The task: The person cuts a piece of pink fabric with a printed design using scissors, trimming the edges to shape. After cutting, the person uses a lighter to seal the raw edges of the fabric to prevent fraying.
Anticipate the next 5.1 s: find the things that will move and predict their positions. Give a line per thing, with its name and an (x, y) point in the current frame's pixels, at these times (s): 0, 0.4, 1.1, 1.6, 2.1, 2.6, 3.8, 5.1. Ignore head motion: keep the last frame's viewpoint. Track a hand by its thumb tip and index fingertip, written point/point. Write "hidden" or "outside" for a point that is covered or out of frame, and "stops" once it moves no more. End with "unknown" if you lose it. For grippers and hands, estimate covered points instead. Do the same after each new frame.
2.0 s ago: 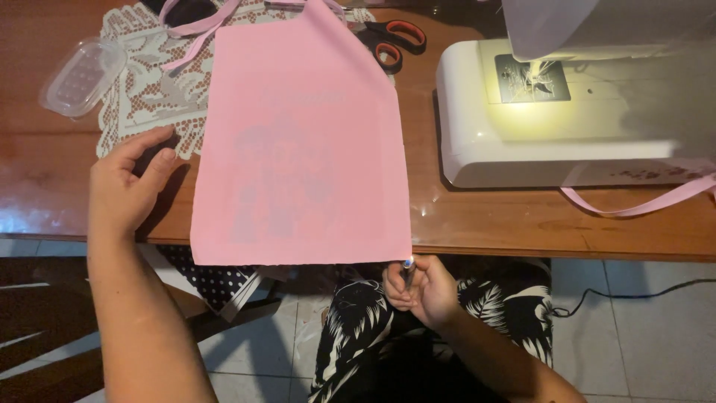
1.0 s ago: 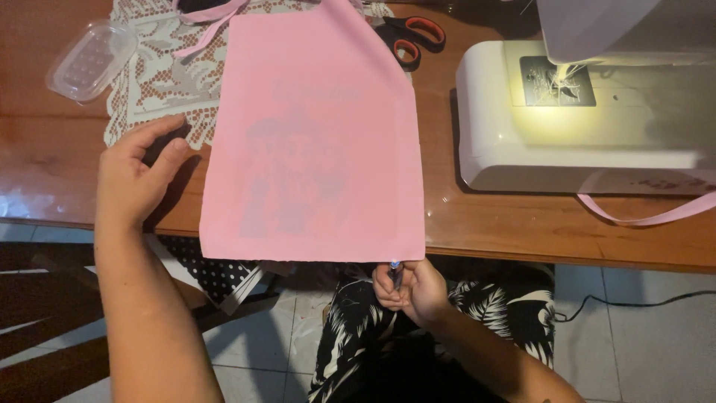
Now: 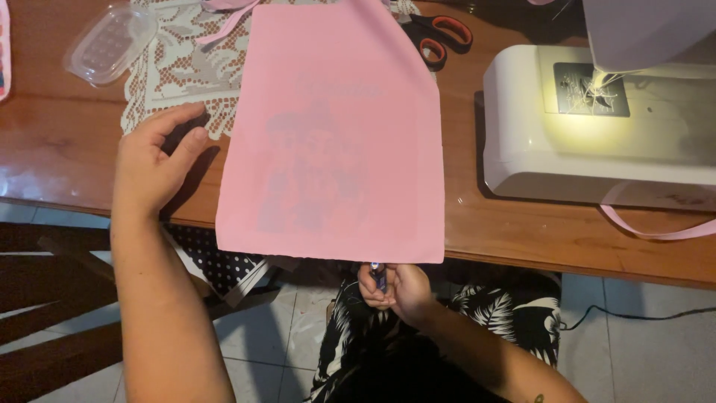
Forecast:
pink printed fabric: (335, 134) (335, 134) (291, 144) (338, 157) (355, 146) (350, 144) (345, 156) (345, 156)
blue lighter: (378, 276) (378, 328) (364, 251) (431, 270) (486, 265) (517, 298) (245, 253) (236, 247)
left hand: (202, 132)/(202, 112) (316, 214)/(321, 172) (224, 207)/(222, 182) (281, 190)/(276, 164) (257, 187)/(256, 155) (186, 171)/(222, 155) (114, 108)/(126, 115) (113, 118)/(125, 122)
right hand: (375, 256)/(374, 290) (366, 341)/(371, 327) (343, 263)/(374, 218) (403, 276)/(431, 220) (454, 269)/(477, 216) (478, 294)/(507, 295) (228, 229)/(235, 265) (231, 226)/(222, 255)

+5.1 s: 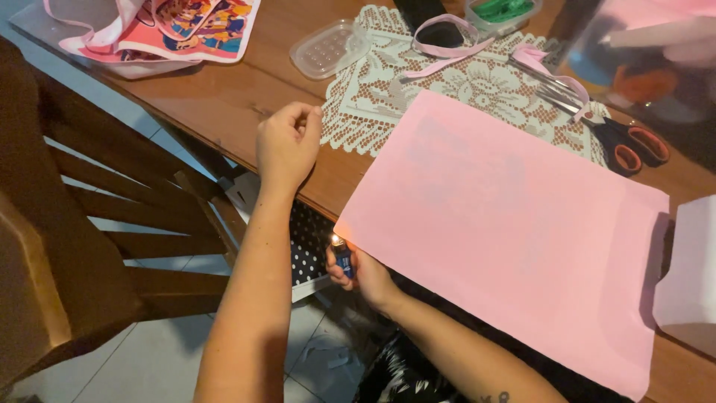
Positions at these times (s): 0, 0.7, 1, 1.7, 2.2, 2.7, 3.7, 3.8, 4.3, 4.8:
blue lighter: (342, 257) (349, 262) (355, 266) (363, 272) (368, 275) (374, 279) (386, 286) (387, 286) (393, 289) (398, 293)
right hand: (346, 237)/(327, 259) (355, 238)/(333, 262) (359, 241)/(337, 264) (368, 247)/(345, 270) (373, 252)/(351, 275) (381, 254)/(358, 279) (392, 261)/(368, 284) (394, 261)/(369, 284) (400, 265)/(375, 288) (405, 271)/(381, 291)

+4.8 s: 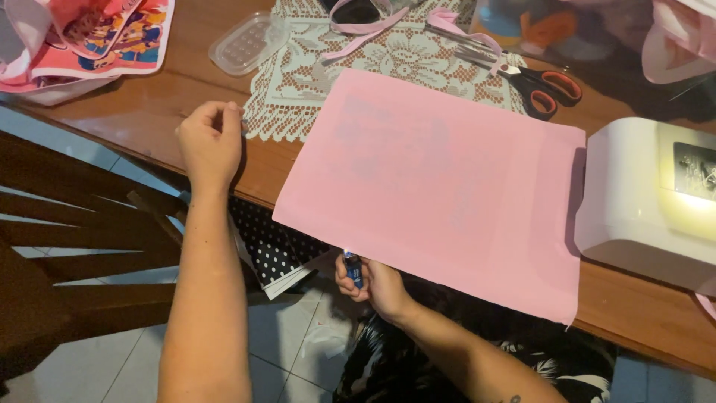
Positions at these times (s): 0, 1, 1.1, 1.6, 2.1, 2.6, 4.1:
blue lighter: (354, 270) (364, 274) (365, 274) (373, 277) (380, 279) (389, 282) (415, 290)
right hand: (356, 247)/(338, 271) (369, 253)/(348, 275) (370, 254)/(349, 276) (377, 256)/(355, 278) (385, 258)/(363, 281) (394, 263)/(373, 284) (415, 275)/(406, 297)

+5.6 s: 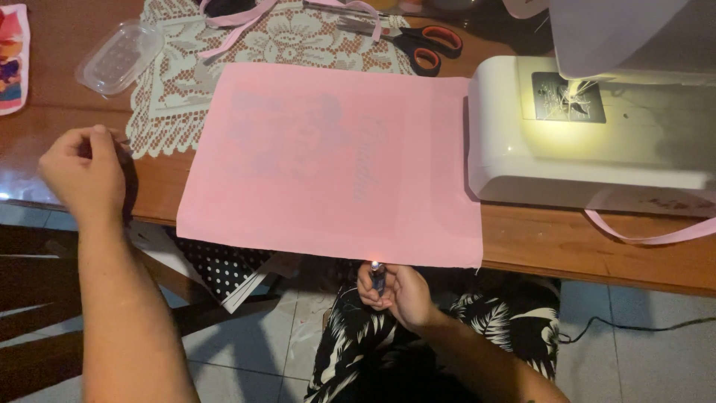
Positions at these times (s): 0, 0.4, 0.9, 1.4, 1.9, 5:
blue lighter: (377, 278) (386, 278) (397, 280) (406, 281) (417, 282) (491, 318)
left hand: (97, 132)/(118, 136) (96, 132)/(117, 137) (97, 132)/(114, 137) (95, 132)/(115, 137) (94, 132)/(112, 136) (105, 165)/(93, 152)
right hand: (378, 264)/(371, 290) (388, 264)/(381, 290) (399, 266)/(392, 291) (409, 268)/(401, 292) (420, 269)/(411, 293) (466, 325)/(479, 292)

